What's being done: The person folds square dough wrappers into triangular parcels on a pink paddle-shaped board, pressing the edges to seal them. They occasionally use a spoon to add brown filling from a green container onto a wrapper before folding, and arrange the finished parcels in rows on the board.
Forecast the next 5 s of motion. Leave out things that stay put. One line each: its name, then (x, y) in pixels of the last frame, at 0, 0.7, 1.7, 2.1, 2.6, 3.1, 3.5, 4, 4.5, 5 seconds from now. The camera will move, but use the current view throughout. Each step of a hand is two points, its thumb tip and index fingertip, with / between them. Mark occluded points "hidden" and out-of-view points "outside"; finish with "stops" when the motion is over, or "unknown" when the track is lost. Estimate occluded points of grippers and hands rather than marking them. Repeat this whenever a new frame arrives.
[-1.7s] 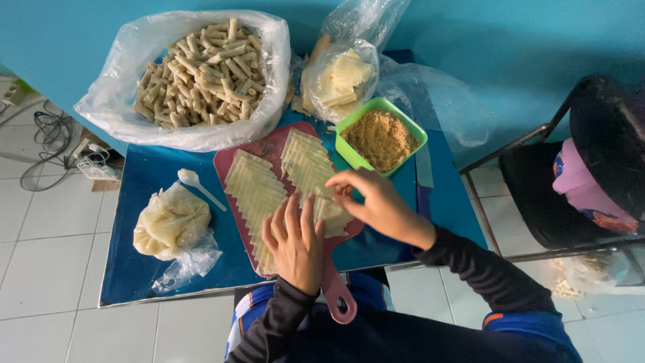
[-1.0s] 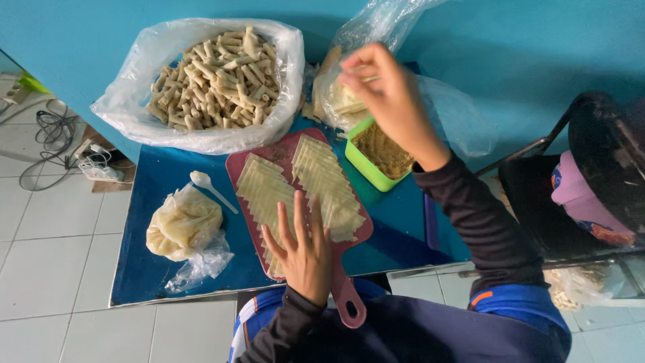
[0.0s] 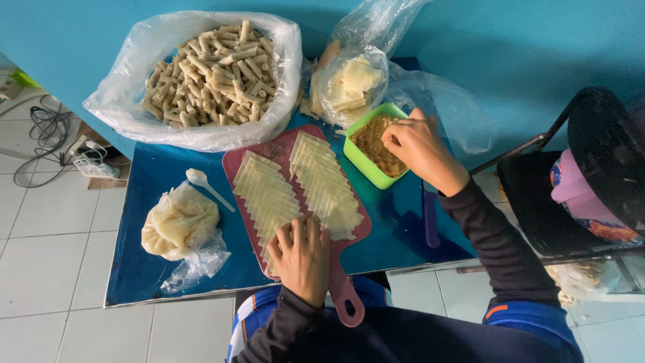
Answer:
left hand: (324, 230)/(312, 217) (332, 237)/(315, 231) (335, 234)/(325, 231) (339, 232)/(334, 223) (337, 232)/(332, 218) (341, 241)/(333, 227) (334, 229)/(329, 223) stops
right hand: (385, 144)/(392, 146) (338, 232)/(334, 223) (345, 225)/(342, 217) (358, 224)/(361, 213) (346, 229)/(346, 214) (354, 229)/(347, 223) (345, 227)/(342, 215) (350, 225)/(345, 214) (345, 231)/(345, 216) (347, 230)/(347, 217)

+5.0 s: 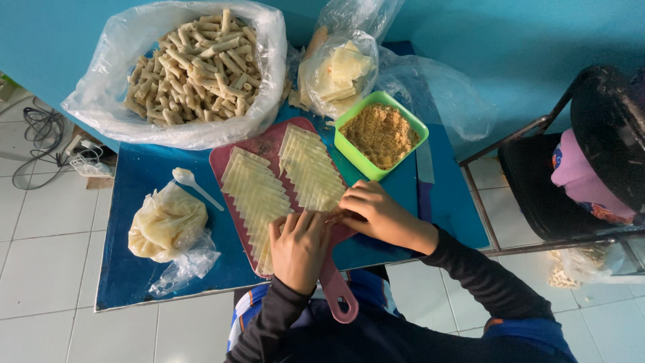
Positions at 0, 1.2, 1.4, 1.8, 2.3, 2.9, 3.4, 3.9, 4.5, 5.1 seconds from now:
square dough wrapper: (332, 216) (332, 215) (334, 214) (332, 214) (332, 213) (330, 213) (329, 210) (326, 207) (322, 199) (341, 195)
left hand: (328, 225)/(324, 217) (330, 224)/(324, 216) (330, 224)/(326, 215) (329, 219)/(323, 216) (329, 221)/(325, 211) (327, 221)/(319, 208) (322, 217)/(317, 203) (321, 215)/(316, 201) (317, 217)/(311, 194) (318, 228)/(319, 210)
right hand: (344, 223)/(343, 210) (344, 219)/(341, 208) (342, 220)/(340, 208) (342, 222)/(341, 210) (337, 214)/(340, 205) (339, 216)/(341, 207) (344, 213)/(341, 204) (340, 214)/(334, 202) (344, 208)/(335, 197) (339, 190)/(336, 184)

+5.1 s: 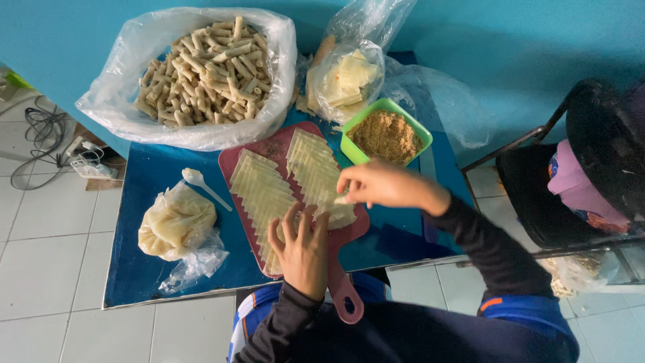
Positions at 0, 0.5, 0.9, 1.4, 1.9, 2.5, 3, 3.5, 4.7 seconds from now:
right hand: (342, 194)/(339, 188) (382, 143)/(377, 135) (375, 148)/(379, 148) (338, 208)/(337, 203) (335, 225)/(331, 216) (349, 203)/(350, 200) (349, 211)/(352, 204) (342, 214)/(345, 205) (349, 223)/(342, 214)

